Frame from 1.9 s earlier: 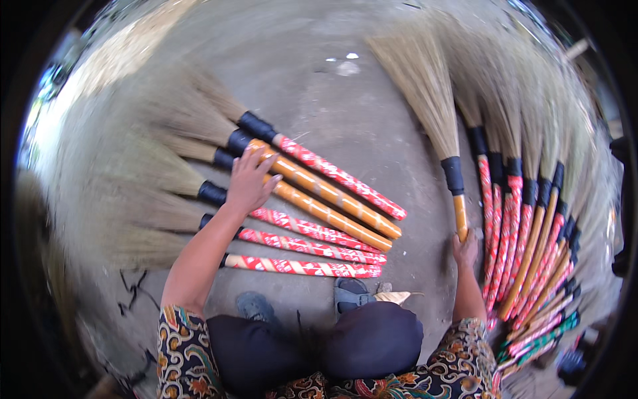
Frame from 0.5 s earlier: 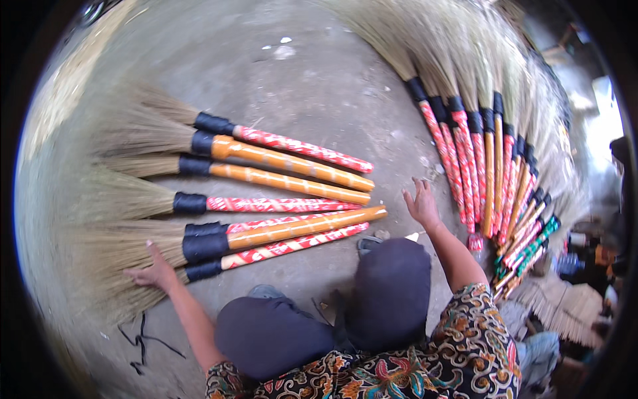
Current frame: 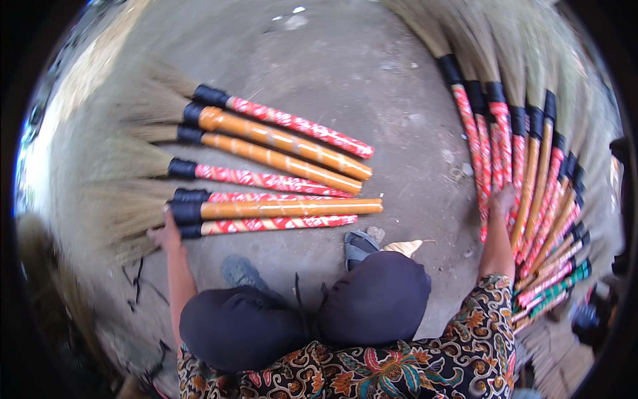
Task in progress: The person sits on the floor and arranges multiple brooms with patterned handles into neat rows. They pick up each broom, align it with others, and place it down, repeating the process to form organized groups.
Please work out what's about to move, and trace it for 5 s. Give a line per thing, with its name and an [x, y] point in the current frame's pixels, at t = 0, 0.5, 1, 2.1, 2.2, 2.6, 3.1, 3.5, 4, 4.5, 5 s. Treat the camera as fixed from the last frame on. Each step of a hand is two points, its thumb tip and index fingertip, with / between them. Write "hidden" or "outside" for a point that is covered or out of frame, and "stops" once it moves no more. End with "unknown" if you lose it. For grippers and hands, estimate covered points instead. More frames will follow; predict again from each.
grass broom with red patterned collared handle: [495, 95] [491, 92] [361, 53] [179, 161] [176, 162] [175, 167] [168, 178] [172, 173] stops
grass broom with red patterned handle: hidden hidden [474, 100] [492, 108] [491, 105] [428, 75] [181, 148] [188, 143] stops
grass broom with orange handle: [535, 124] [535, 124] [535, 124] [535, 124] [535, 124] [535, 124] [535, 124] [535, 124] [530, 124] [524, 97] [197, 123]
left hand: [169, 208]/[151, 229] [182, 195]/[175, 219] [186, 196]/[175, 217] [226, 181]/[218, 155] [228, 182]/[217, 157] [246, 184]/[230, 163] [238, 188]/[220, 169] [246, 165]/[234, 145] [233, 167]/[229, 146] [246, 168]/[233, 148] [145, 212]/[139, 211]
right hand: [496, 182]/[511, 183] [501, 165]/[511, 163] [408, 159]/[417, 152] [485, 194]/[497, 196] [480, 192]/[489, 194] [431, 198]/[437, 199] [297, 173]/[298, 153] [373, 153]/[385, 130] [508, 216]/[519, 219] [481, 194]/[486, 197] [341, 210]/[346, 190]

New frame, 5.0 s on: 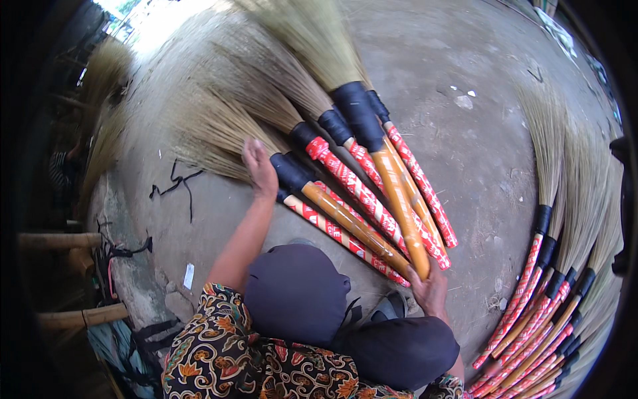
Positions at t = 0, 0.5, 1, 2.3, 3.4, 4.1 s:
grass broom with orange handle: [361, 120] [292, 156] [265, 142] [289, 152] stops
grass broom with red patterned handle: hidden hidden [548, 283] [202, 196] [235, 213] [236, 212]
grass broom with orange collared handle: hidden hidden hidden hidden [557, 257] [579, 237]
left hand: [261, 142]/[250, 136] [285, 134]/[255, 129] [269, 128]/[235, 118] [210, 188]/[209, 190] [275, 230]/[259, 222] [270, 232]/[253, 223]
right hand: [411, 270]/[424, 258] [409, 247]/[427, 228] [510, 337]/[516, 345] [329, 267]/[338, 232] [506, 321]/[521, 330] [491, 339]/[494, 343]

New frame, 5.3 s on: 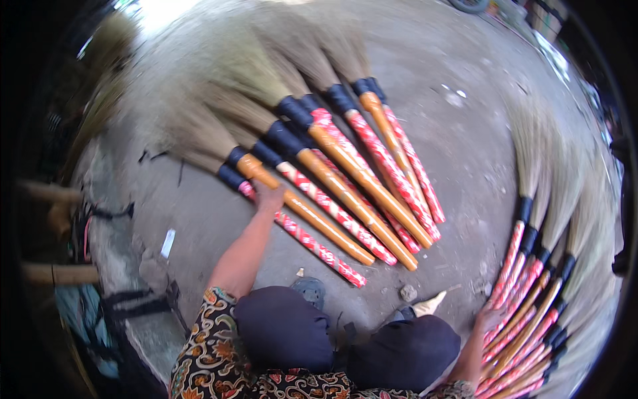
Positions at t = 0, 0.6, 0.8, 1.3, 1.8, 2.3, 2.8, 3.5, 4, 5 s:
grass broom with orange collared handle: [238, 158] [228, 157] [230, 160] [235, 164] [234, 173] stops
grass broom with red patterned collared handle: [541, 256] [544, 250] [547, 237] [400, 108] [249, 150] stops
grass broom with red patterned handle: hidden [529, 240] [529, 240] [529, 240] [529, 240] [528, 241] [535, 223] [327, 83] [317, 90] [317, 90]
grass broom with red patterned handle: [523, 210] [523, 210] [523, 210] [523, 210] [523, 210] [523, 210] [523, 210] [523, 210] [523, 210] [378, 97]
left hand: [282, 185]/[253, 177] [271, 189]/[251, 179] [275, 193]/[251, 185] [286, 197]/[251, 190] [298, 188]/[287, 170] [284, 185]/[275, 170] [294, 189]/[282, 172] [358, 206]/[360, 179] [373, 179]/[378, 159] [259, 134]/[249, 125]
right hand: [493, 300]/[508, 304] [490, 327]/[495, 333] [490, 318]/[488, 322] [422, 262]/[428, 259] [369, 240]/[374, 229] [477, 319]/[486, 324] [477, 301]/[486, 300] [392, 185]/[401, 172] [473, 256]/[493, 252] [414, 264]/[424, 259]

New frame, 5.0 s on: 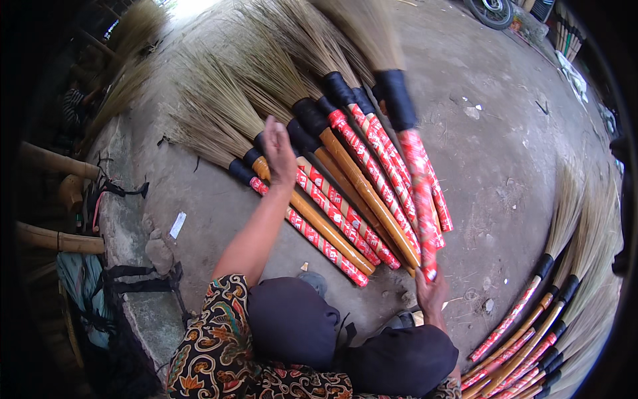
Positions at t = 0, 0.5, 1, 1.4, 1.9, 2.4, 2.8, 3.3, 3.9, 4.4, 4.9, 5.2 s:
grass broom with red patterned handle: [397, 102] [265, 129] [258, 134] [266, 135] [266, 142] stops
grass broom with red and cream handle: [544, 266] [544, 266] [544, 266] [546, 243] [402, 94] [320, 99] stops
grass broom with red patterned collared handle: [562, 319] [562, 319] [562, 319] [562, 319] [562, 319] [562, 319] [544, 306] [546, 295] [390, 105] [275, 118] stops
grass broom with orange handle: [568, 289] [568, 289] [568, 289] [568, 289] [568, 289] [568, 289] [568, 289] [568, 289] [568, 289] [568, 289] [543, 264] [543, 256]
left hand: [278, 125]/[270, 117] [303, 149]/[286, 128] [285, 147]/[273, 127] [300, 154]/[287, 133] [352, 181]/[347, 158] [362, 179]/[361, 152] [354, 171]/[354, 150] [357, 176]/[357, 154] [300, 152]/[283, 135] [328, 168]/[321, 159] [314, 161]/[310, 150] [330, 162]/[314, 140]
right hand: [418, 270]/[429, 266] [427, 262]/[443, 250] [478, 337]/[490, 344] [481, 317]/[481, 325] [429, 256]/[444, 248] [421, 234]/[439, 216] [487, 351]/[505, 362] [493, 354]/[496, 359] [407, 243]/[419, 236] [442, 235]/[455, 222] [492, 343]/[503, 351] [497, 335]/[501, 340]

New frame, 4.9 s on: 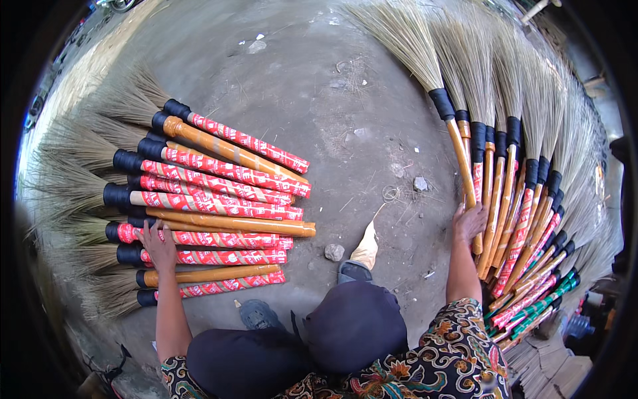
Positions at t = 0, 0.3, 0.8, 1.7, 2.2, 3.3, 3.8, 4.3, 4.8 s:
grass broom with orange handle: [443, 105] [435, 99] [282, 22] [195, 74] [208, 61] stops
grass broom with red patterned handle: [477, 143] [477, 143] [477, 143] [477, 143] [478, 143] [194, 88] [200, 89] stops
grass broom with orange collared handle: [462, 118] [462, 118] [462, 118] [462, 118] [462, 118] [462, 118] [462, 118] [453, 107] [255, 18]
left hand: [166, 227]/[158, 221] [173, 218]/[150, 215] [182, 215]/[156, 213] [182, 219]/[157, 216] [176, 216]/[155, 210] [184, 217]/[157, 214] [178, 218]/[157, 215] [175, 217]/[154, 215] [186, 216]/[157, 215]
right hand: [461, 207]/[479, 204] [457, 198]/[467, 198] [355, 143]/[366, 132] [285, 134]/[289, 109] [462, 217]/[477, 221] [265, 128]/[273, 116] [367, 145]/[384, 128] [444, 204]/[451, 207] [353, 147]/[365, 144]

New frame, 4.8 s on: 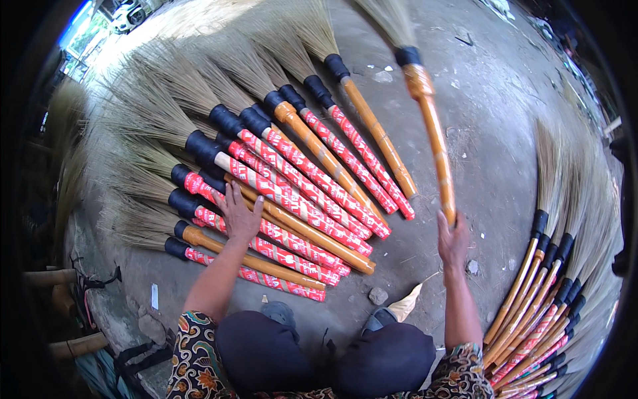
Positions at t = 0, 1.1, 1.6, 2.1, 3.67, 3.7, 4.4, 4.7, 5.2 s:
grass broom with orange collared handle: [409, 59] [290, 70] stops
grass broom with orange handle: [565, 247] [565, 247] [566, 243] [465, 72] [271, 81] stops
grass broom with orange handle: [539, 223] [539, 223] [539, 223] [539, 223] [540, 211] [540, 207] [271, 63] [249, 94] [250, 94]
left hand: [260, 200]/[232, 183] [245, 192]/[223, 177] [248, 194]/[226, 179] [259, 198]/[232, 183] [252, 198]/[229, 182] [254, 199]/[230, 182] [267, 203]/[236, 185] [260, 204]/[235, 186] [245, 197]/[224, 178]
right hand: [441, 214]/[449, 214] [495, 304]/[511, 310] [511, 316]/[514, 327] [459, 247]/[462, 253] [483, 287]/[486, 292] [483, 282]/[485, 288] [360, 191]/[372, 171] [337, 191]/[341, 166] [501, 322]/[517, 328]

